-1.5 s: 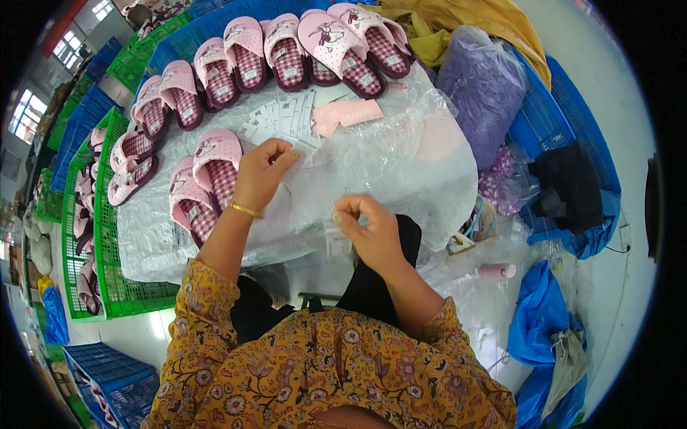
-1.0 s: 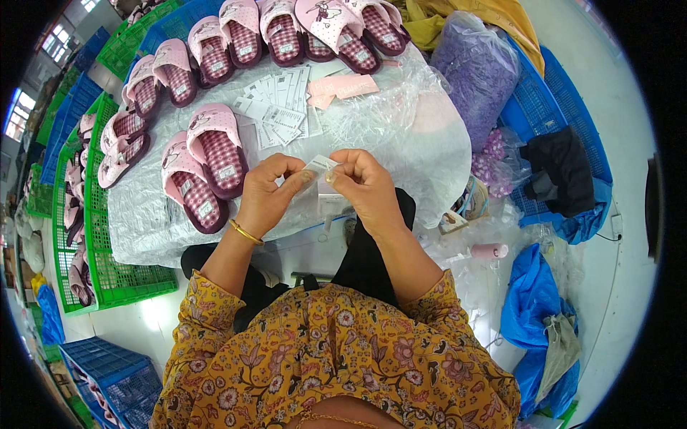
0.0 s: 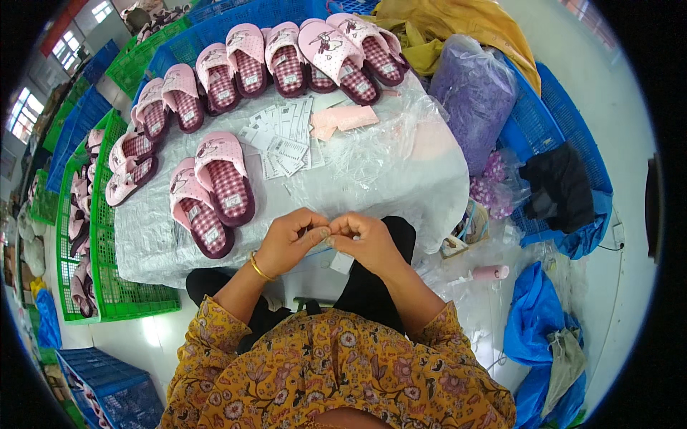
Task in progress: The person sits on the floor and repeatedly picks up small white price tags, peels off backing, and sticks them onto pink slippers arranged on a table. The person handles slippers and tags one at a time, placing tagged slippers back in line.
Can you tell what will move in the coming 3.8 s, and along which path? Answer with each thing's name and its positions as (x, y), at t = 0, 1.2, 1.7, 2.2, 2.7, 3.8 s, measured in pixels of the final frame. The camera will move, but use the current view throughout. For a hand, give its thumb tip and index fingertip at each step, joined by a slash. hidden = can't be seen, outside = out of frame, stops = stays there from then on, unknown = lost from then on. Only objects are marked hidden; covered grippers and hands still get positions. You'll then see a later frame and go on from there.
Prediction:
pink hang tag on a plastic string: (341, 262) hidden (339, 244) (342, 242) (341, 246) (334, 257)
small white QR code tag: hidden hidden hidden hidden (277, 112) (314, 189)
left hand: (325, 233)/(324, 230) (289, 113)/(275, 102) (288, 118)/(275, 113) (297, 107)/(279, 110) (273, 110)/(266, 112) (305, 180)/(303, 177)
right hand: (329, 241)/(330, 233) (344, 237)/(342, 231) (342, 238)/(339, 233) (343, 236)/(341, 232) (340, 235)/(337, 231) (336, 226)/(337, 214)

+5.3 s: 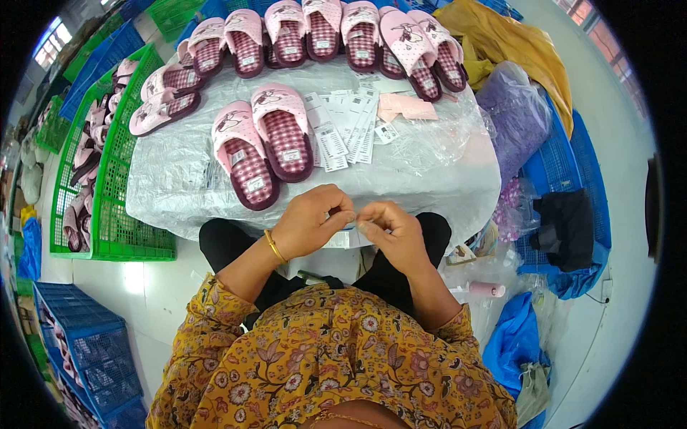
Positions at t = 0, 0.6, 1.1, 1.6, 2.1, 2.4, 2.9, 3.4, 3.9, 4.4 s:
pink hang tag on a plastic string: (346, 238) (281, 235) (283, 223) (283, 221) (286, 218) (296, 228) (297, 226) (299, 227) stops
small white QR code tag: (361, 237) (314, 237) (313, 221) (314, 219) (317, 222) hidden hidden hidden hidden hidden
left hand: (351, 216)/(345, 213) (259, 135)/(264, 126) (265, 133)/(269, 131) (265, 136)/(275, 131) (269, 126)/(272, 122) (257, 126)/(258, 121) (253, 154)/(258, 145) (259, 158)/(265, 144) (260, 158)/(266, 143) (266, 152)/(268, 142)
right hand: (360, 225)/(362, 214) (286, 152)/(286, 148) (278, 147)/(286, 136) (279, 145)/(288, 135) (278, 138)/(285, 131) (272, 131)/(271, 130) (269, 159)/(269, 145) (272, 153)/(269, 141) stops

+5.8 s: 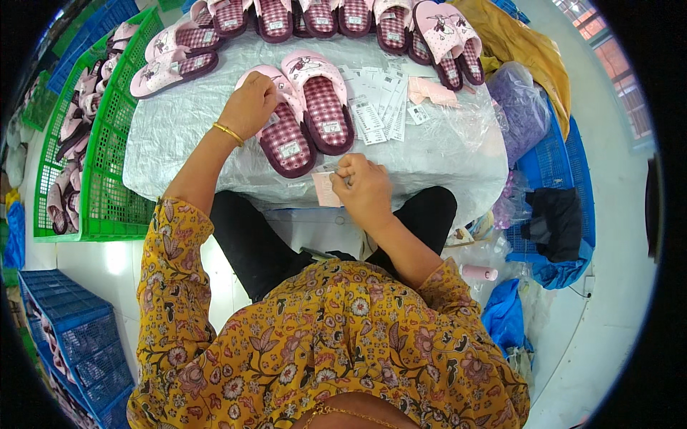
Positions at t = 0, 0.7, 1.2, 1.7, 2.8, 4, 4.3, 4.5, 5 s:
pair of pink slippers with plaid insoles: (299, 112) (293, 109) (294, 103) (294, 103) (294, 103) (288, 108) (288, 105) (296, 105) outside
pink hang tag on a plastic string: (326, 189) (346, 145) (335, 143) (335, 150) (326, 145) (325, 146) (327, 144) (347, 146) outside
left hand: (272, 93)/(267, 91) (268, 95)/(265, 93) (279, 93)/(280, 97) (270, 93)/(274, 96) (309, 124)/(311, 119) (229, 121)/(225, 119) (228, 128)/(228, 127) (230, 129)/(226, 127) (230, 136)/(227, 131)
right hand: (332, 180)/(344, 165) (354, 137)/(355, 122) (335, 131)/(330, 121) (330, 134)/(326, 132) (321, 123)/(322, 120) (289, 117)/(304, 90) (292, 102)/(291, 87) (308, 102)/(311, 87) outside

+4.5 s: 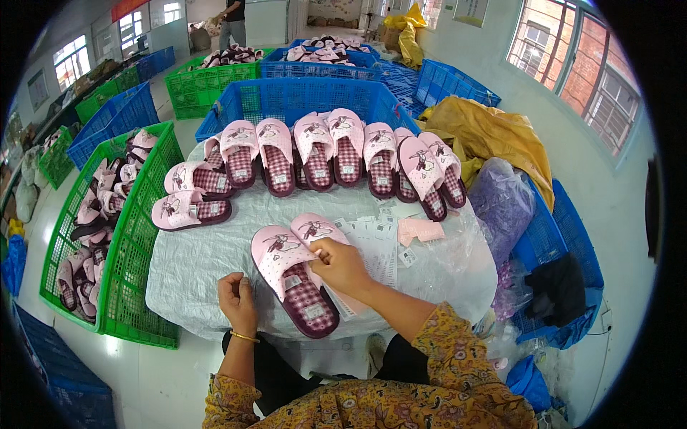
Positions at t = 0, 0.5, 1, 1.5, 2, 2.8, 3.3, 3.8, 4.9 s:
pair of pink slippers with plaid insoles: (301, 268) (306, 71) (299, 116) hidden hidden hidden hidden hidden hidden
pair of pink slippers with plaid insoles: (330, 147) (330, 147) (324, 147) (324, 180) (287, 276) (310, 273) stops
pink hang tag on a plastic string: (346, 298) (302, 86) hidden hidden hidden hidden hidden hidden hidden
pink hang tag: hidden hidden hidden hidden (411, 230) (406, 225) (404, 228) (402, 228) (429, 256)
left hand: (244, 280)/(240, 277) (244, 286)/(241, 281) (245, 291)/(243, 286) (255, 285)/(249, 273) (242, 272)/(239, 262) (231, 273)/(230, 264) (230, 271)/(229, 264) (229, 271)/(228, 264) (399, 270)/(396, 262)
right hand: (310, 263)/(312, 249) (308, 107)/(322, 88) (321, 154)/(337, 128) (332, 175)/(332, 154) (300, 275)/(301, 255) (411, 238)/(416, 223) (405, 230)/(407, 222) (409, 232)/(409, 227) (402, 270)/(411, 265)

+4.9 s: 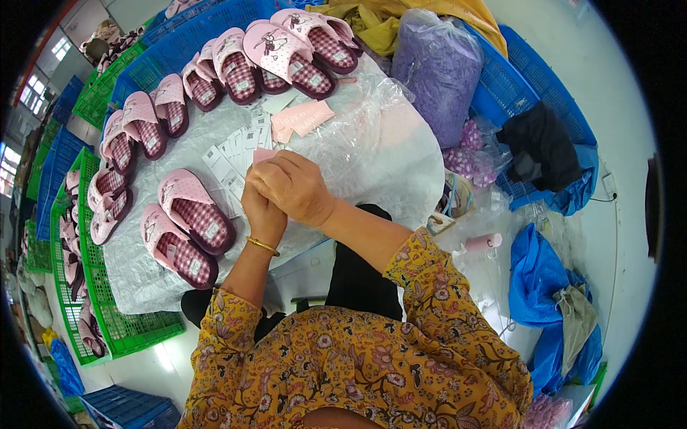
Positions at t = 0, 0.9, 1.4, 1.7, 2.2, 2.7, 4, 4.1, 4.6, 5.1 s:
pink hang tag: (264, 157) (233, 154) (299, 130) (321, 135) (326, 140) (322, 137) (320, 175) (320, 176) (325, 194) (306, 256)
left hand: (279, 176)/(272, 169) (237, 132)/(224, 143) (296, 122)/(300, 125) (320, 128)/(320, 132) (324, 131)/(325, 137) (313, 132)/(314, 138) (307, 177)/(314, 170) (307, 179)/(316, 171) (303, 192)/(322, 191) (318, 244)/(320, 241)
right hand: (255, 182)/(257, 173) (331, 179)/(333, 177) (324, 179)/(327, 176) (314, 189)/(312, 179) (303, 209)/(297, 206) (320, 223)/(322, 213) (341, 199)/(345, 190) (341, 199)/(345, 190) (348, 202)/(352, 199) (325, 248)/(330, 240)

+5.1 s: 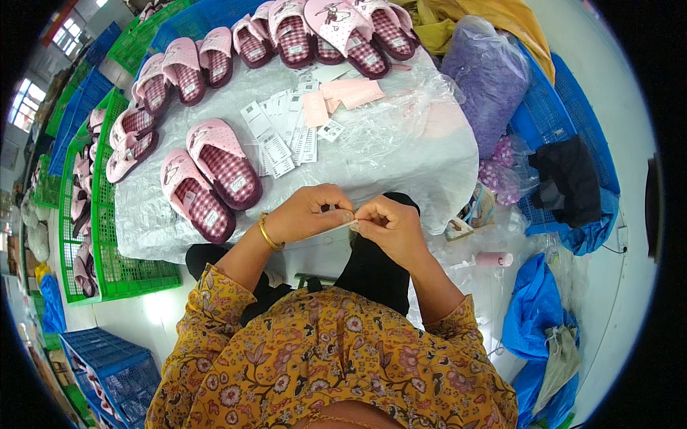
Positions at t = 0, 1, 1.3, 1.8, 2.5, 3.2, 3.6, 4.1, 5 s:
pink hang tag: (335, 227) (341, 213) (334, 223) hidden hidden hidden hidden hidden hidden
long white barcode label: (267, 138) (263, 135) (268, 145) (297, 185) (288, 218) (292, 233) (300, 220) (307, 235) (335, 237)
left hand: (347, 219)/(349, 216) (283, 168)/(280, 160) (280, 175)/(280, 172) (296, 242)/(279, 208) (297, 230)/(296, 226) (294, 215)/(293, 214) (298, 218)/(296, 215) (306, 228)/(306, 232) (288, 141)/(284, 129)
right hand: (353, 225)/(359, 218) (341, 211)/(339, 203) (334, 205)/(333, 200) (309, 185)/(310, 180) (304, 220)/(304, 212) (316, 214)/(315, 204) (312, 224)/(316, 207) (312, 239)/(316, 231) (328, 225)/(330, 219)

